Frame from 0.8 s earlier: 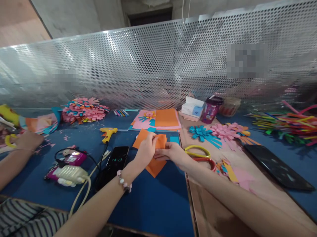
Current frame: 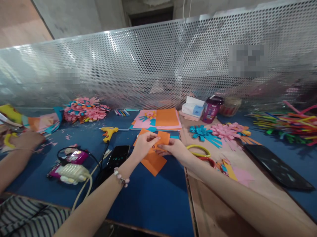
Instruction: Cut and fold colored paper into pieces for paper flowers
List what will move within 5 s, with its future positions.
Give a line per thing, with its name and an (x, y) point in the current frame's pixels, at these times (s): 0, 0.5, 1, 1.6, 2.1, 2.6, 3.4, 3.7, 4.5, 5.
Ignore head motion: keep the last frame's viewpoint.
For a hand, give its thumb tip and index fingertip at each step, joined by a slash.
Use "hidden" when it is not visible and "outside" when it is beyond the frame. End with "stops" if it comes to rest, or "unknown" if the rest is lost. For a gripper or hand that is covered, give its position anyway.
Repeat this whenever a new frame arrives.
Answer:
right hand: (158, 145)/(157, 142) (160, 143)/(159, 141) (161, 143)/(159, 142) (160, 144)/(159, 142) (159, 146)/(158, 145) (159, 147)/(159, 147) (162, 142)/(161, 140) (164, 140)/(161, 139) (167, 135)/(169, 138) (168, 134)/(167, 136)

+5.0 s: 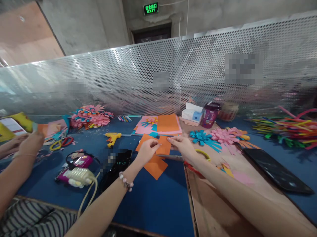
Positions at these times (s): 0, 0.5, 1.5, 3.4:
left hand: (161, 144)/(160, 146) (163, 146)/(161, 147) (161, 144)/(160, 144) (158, 140)/(155, 138)
right hand: (169, 139)/(167, 141) (169, 138)/(170, 140) (160, 150)/(163, 141) (197, 162)/(195, 161)

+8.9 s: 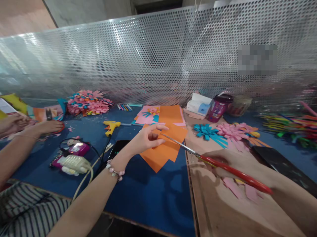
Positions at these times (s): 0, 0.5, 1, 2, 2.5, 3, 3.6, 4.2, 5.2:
small orange paper piece: (171, 138) (170, 138) (171, 138) (170, 140) (170, 140) (171, 141) (171, 140) (171, 140) (164, 137)
scissors with red and yellow handles: (206, 159) (205, 159) (206, 159) (205, 161) (205, 162) (206, 163) (206, 164) (206, 162) (199, 161)
left hand: (164, 141)/(167, 130) (164, 141)/(167, 130) (164, 141)/(167, 131) (164, 142)/(167, 131) (165, 143)/(168, 132) (165, 143)/(168, 132) (165, 143)/(168, 132) (165, 144)/(168, 132) (160, 134)/(162, 127)

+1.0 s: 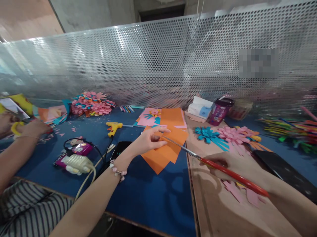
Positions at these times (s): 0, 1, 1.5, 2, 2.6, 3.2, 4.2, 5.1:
small orange paper piece: (173, 140) (172, 141) (172, 142) (173, 142) (173, 142) (173, 142) (166, 139) (170, 142)
scissors with red and yellow handles: (207, 161) (207, 163) (206, 164) (207, 164) (208, 165) (207, 164) (201, 163) (203, 169)
left hand: (166, 143)/(169, 133) (166, 143)/(169, 133) (167, 144)/(170, 134) (167, 145)/(170, 134) (167, 145)/(170, 134) (167, 145)/(170, 134) (162, 136)/(164, 129) (167, 143)/(170, 137)

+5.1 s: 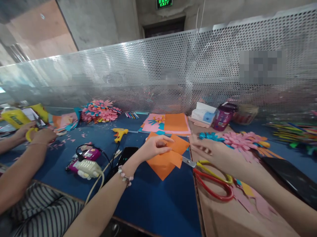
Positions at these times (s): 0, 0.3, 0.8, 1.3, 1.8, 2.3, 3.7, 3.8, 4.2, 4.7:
small orange paper piece: (174, 149) (176, 146) (169, 146) (170, 151) (170, 146) (172, 148) (169, 148) (169, 149) (173, 145) (170, 140)
left hand: (171, 150)/(173, 143) (169, 151)/(171, 145) (175, 154)/(174, 137) (175, 158)/(168, 158) (171, 146)/(169, 150) (173, 149)/(172, 151) (170, 148)/(168, 154) (170, 148)/(169, 154) (169, 147)/(169, 153) (168, 144)/(164, 145)
right hand: (195, 151)/(191, 149) (183, 142)/(182, 144) (175, 150)/(176, 138) (176, 150)/(172, 145) (177, 147)/(175, 149) (176, 148)/(175, 148) (173, 153)/(170, 140) (173, 151)/(172, 140) (178, 147)/(175, 146) (186, 139)/(181, 138)

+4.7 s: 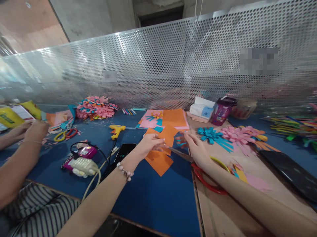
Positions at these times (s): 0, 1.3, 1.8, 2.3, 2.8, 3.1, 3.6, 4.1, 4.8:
right hand: (185, 134)/(180, 133) (183, 144)/(182, 137) (183, 143)/(184, 138) (182, 143)/(184, 137) (182, 144)/(187, 139) (182, 144)/(185, 140) (184, 140)/(183, 137) (183, 141)/(184, 141) (183, 141)/(187, 144)

